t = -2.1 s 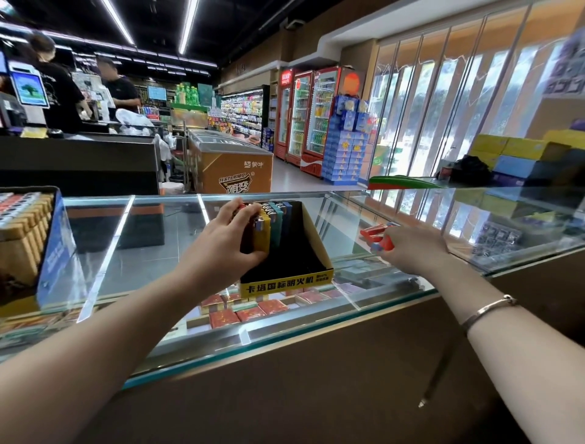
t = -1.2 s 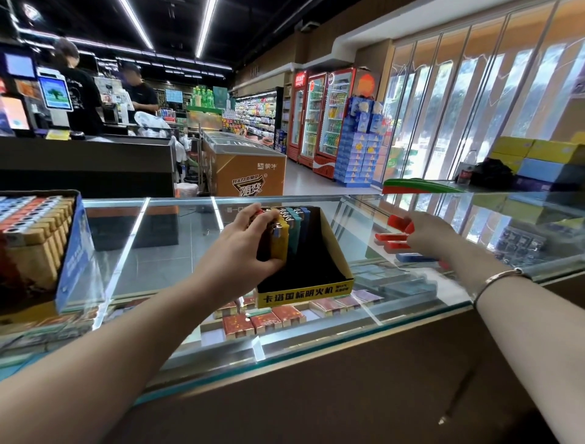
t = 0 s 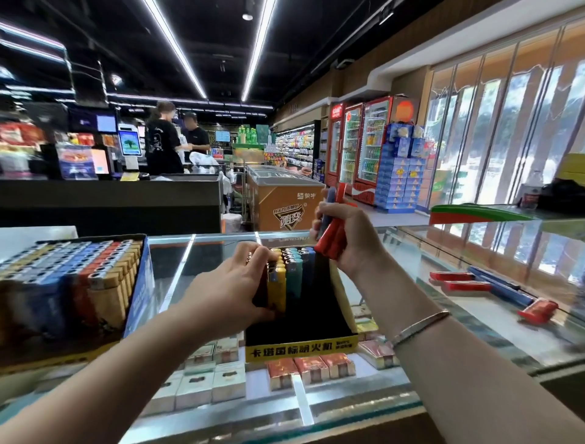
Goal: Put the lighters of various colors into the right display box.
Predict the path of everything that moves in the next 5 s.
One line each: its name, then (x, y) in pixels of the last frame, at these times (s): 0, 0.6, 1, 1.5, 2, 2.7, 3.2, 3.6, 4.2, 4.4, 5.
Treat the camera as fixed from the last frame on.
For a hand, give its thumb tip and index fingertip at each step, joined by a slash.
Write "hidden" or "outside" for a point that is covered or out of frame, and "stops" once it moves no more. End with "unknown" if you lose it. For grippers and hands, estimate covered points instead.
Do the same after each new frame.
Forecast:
red lighter: (331, 229) (304, 225) (293, 230) (247, 240) (244, 273) (249, 284) hidden hidden hidden hidden hidden
red lighter: (336, 242) (305, 244) (298, 247) (327, 241) (322, 245) (316, 241) (289, 246) (279, 240) (247, 291) stops
red lighter: hidden hidden hidden (343, 196) (334, 200) (334, 203) (314, 212) (335, 225) (327, 222) (322, 228) (321, 228)
blue lighter: (327, 211) (296, 216) (289, 215) (320, 230) (315, 234) (307, 226) (281, 226) (323, 223) (306, 232) stops
left hand: (279, 313)/(281, 253) (294, 256)/(283, 243) (279, 254)/(278, 242) (229, 221)/(232, 205) (245, 254)/(257, 243) (258, 277)/(272, 263) (284, 262)/(279, 251) (259, 235)/(259, 230) (264, 266)/(269, 259) (265, 265)/(264, 262) (256, 274)/(257, 269)
right hand: (314, 209)/(319, 197) (282, 209)/(288, 204) (281, 203)/(282, 205) (310, 206)/(318, 208) (304, 212)/(309, 212) (305, 199)/(307, 208) (283, 200)/(277, 214) (322, 199)/(327, 207) (306, 203)/(311, 216) (305, 205)/(308, 217) (303, 207)/(306, 217)

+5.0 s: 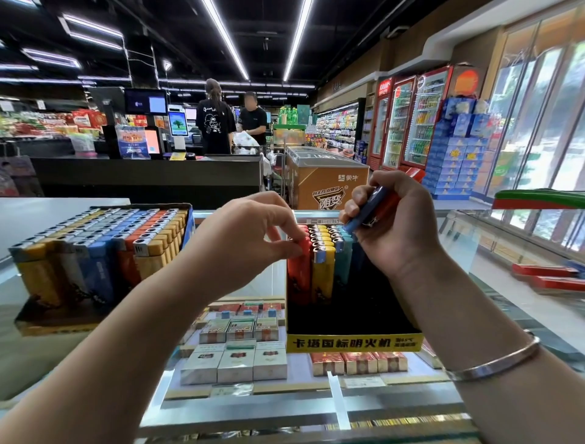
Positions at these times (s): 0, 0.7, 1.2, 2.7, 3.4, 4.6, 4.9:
red lighter: (389, 202) (393, 197) (390, 196) (389, 210) (390, 212) (313, 185) (298, 244)
blue lighter: (367, 209) (365, 210) (360, 207) (364, 237) (362, 255) (370, 260) (370, 260)
left hand: (310, 252)/(313, 246) (307, 259)/(310, 249) (324, 246)/(309, 252) (380, 220)/(370, 197) (366, 235)/(372, 231) (278, 174)/(289, 161) (297, 214)/(315, 198)
right hand: (367, 177)/(372, 187) (366, 177)/(373, 187) (362, 171)/(365, 185) (368, 192)/(362, 203) (371, 197)/(367, 204) (340, 172)/(321, 192) (321, 213)/(323, 226)

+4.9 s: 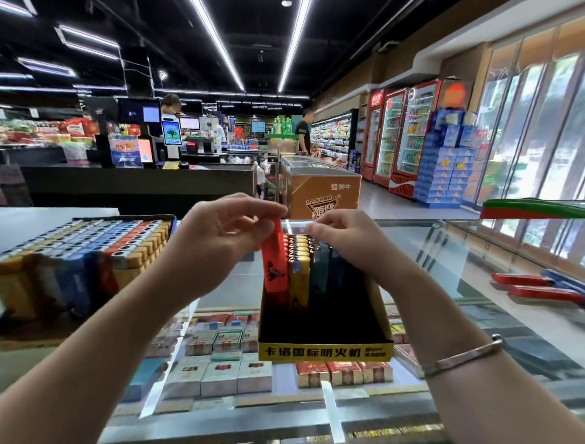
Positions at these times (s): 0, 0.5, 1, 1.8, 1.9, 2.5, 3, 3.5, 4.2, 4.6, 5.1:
red lighter: (274, 256) (275, 285) (279, 284) (336, 283) stops
left hand: (274, 227)/(291, 211) (282, 276)/(293, 269) (286, 276)/(282, 273) (310, 312)/(286, 227) (321, 310)/(293, 228) (353, 307)/(313, 229) (353, 310)/(315, 230) (354, 311)/(318, 231) stops
right hand: (302, 224)/(305, 237) (304, 227)/(305, 239) (303, 226)/(304, 237) (411, 231)/(403, 238) (456, 244)/(452, 248) outside (566, 295)/(565, 289) (517, 290)/(511, 287) (517, 281)/(499, 269) (511, 278)/(506, 271) (541, 294)/(563, 275)

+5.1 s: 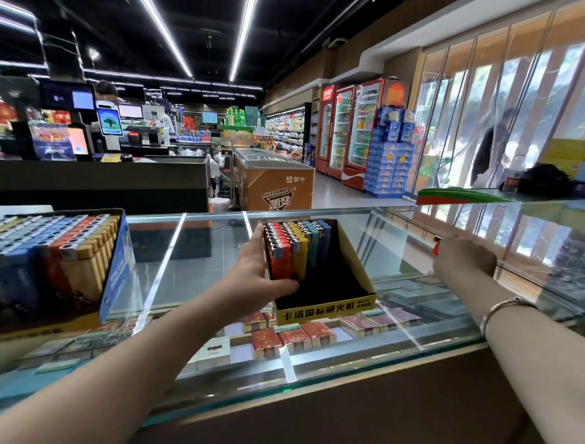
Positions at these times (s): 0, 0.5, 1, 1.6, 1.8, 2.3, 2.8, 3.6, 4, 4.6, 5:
blue lighter: hidden hidden (345, 196) (350, 197) (339, 179) (322, 242) (322, 254) stops
red lighter: hidden hidden (358, 199) (356, 207) (343, 195) (344, 221) (344, 216) (360, 204) (349, 204) (329, 204) (305, 231)
red lighter: hidden hidden (350, 221) (352, 225) (355, 211) (353, 233) (354, 233) (371, 219) (359, 223) (359, 235) (353, 231)
left hand: (297, 288)/(268, 220) (290, 295)/(265, 215) (310, 266)/(268, 190) (341, 212)/(338, 204) (317, 186)/(322, 176) (327, 214)/(332, 201) (329, 233)/(329, 227) (329, 240)/(333, 219) (333, 218)/(329, 196) (314, 204)/(312, 194) (310, 196)/(317, 183)
right hand: (443, 262)/(457, 246) (426, 257)/(429, 233) (334, 187)/(333, 192) (345, 180)/(344, 190) (348, 175)/(340, 177) (324, 230)/(330, 223) (326, 233)/(330, 223) (349, 202)/(351, 186) (351, 202)/(339, 195) (352, 196)/(339, 210) (339, 205)/(333, 209)

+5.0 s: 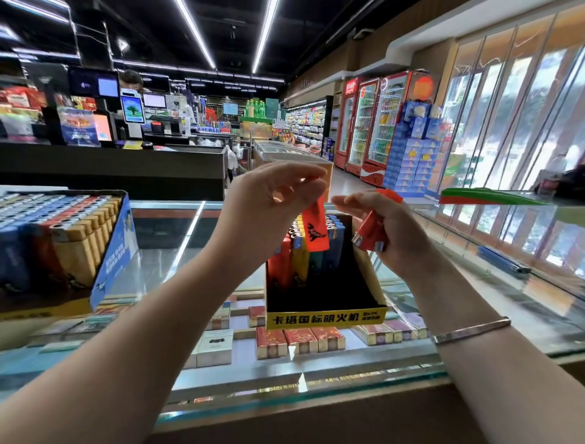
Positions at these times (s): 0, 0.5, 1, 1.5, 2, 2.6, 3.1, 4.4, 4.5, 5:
red lighter: (314, 222) (283, 272) (278, 270) hidden hidden hidden hidden hidden hidden hidden
red lighter: (370, 227) (365, 231) (364, 226) (369, 202) (358, 207) (339, 224) (296, 260) hidden hidden (278, 276)
red lighter: (381, 238) (378, 241) (376, 237) (374, 224) (368, 230) (380, 221) (374, 224) (351, 211) (340, 215) (306, 236)
left hand: (322, 184)/(330, 168) (311, 246)/(296, 238) (296, 249)/(287, 248) (353, 232)/(331, 207) (342, 238)/(355, 209) (335, 210)/(332, 195) (311, 226)/(321, 216) (362, 241)/(341, 203) (346, 235)/(335, 205) (292, 228)/(292, 199)
right hand: (355, 197)/(348, 201) (343, 207)/(339, 210) (346, 196)/(351, 216) (386, 163)/(352, 204) (371, 175)/(320, 208) (382, 164)/(368, 211) (353, 185)/(344, 212) (359, 164)/(311, 179) (354, 167)/(310, 164) (331, 199)/(318, 216)

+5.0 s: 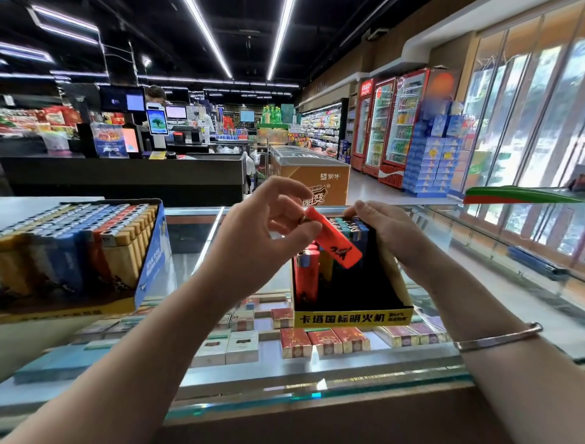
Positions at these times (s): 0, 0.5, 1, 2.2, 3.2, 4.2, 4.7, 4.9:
red lighter: (333, 238) (310, 280) (308, 273) stops
dark blue lighter: (537, 262) (537, 262) (537, 262) hidden (373, 212) (367, 252) stops
left hand: (319, 230)/(320, 202) (326, 267)/(332, 256) (342, 297)/(348, 229) (340, 300)/(333, 229) (341, 304)/(336, 235) stops
right hand: (354, 201)/(341, 218) (357, 197)/(340, 216) (357, 198)/(345, 216) (464, 240)/(441, 213) (367, 216)/(361, 194) (346, 242)/(354, 236) (356, 239)/(357, 234) (353, 242)/(354, 238)

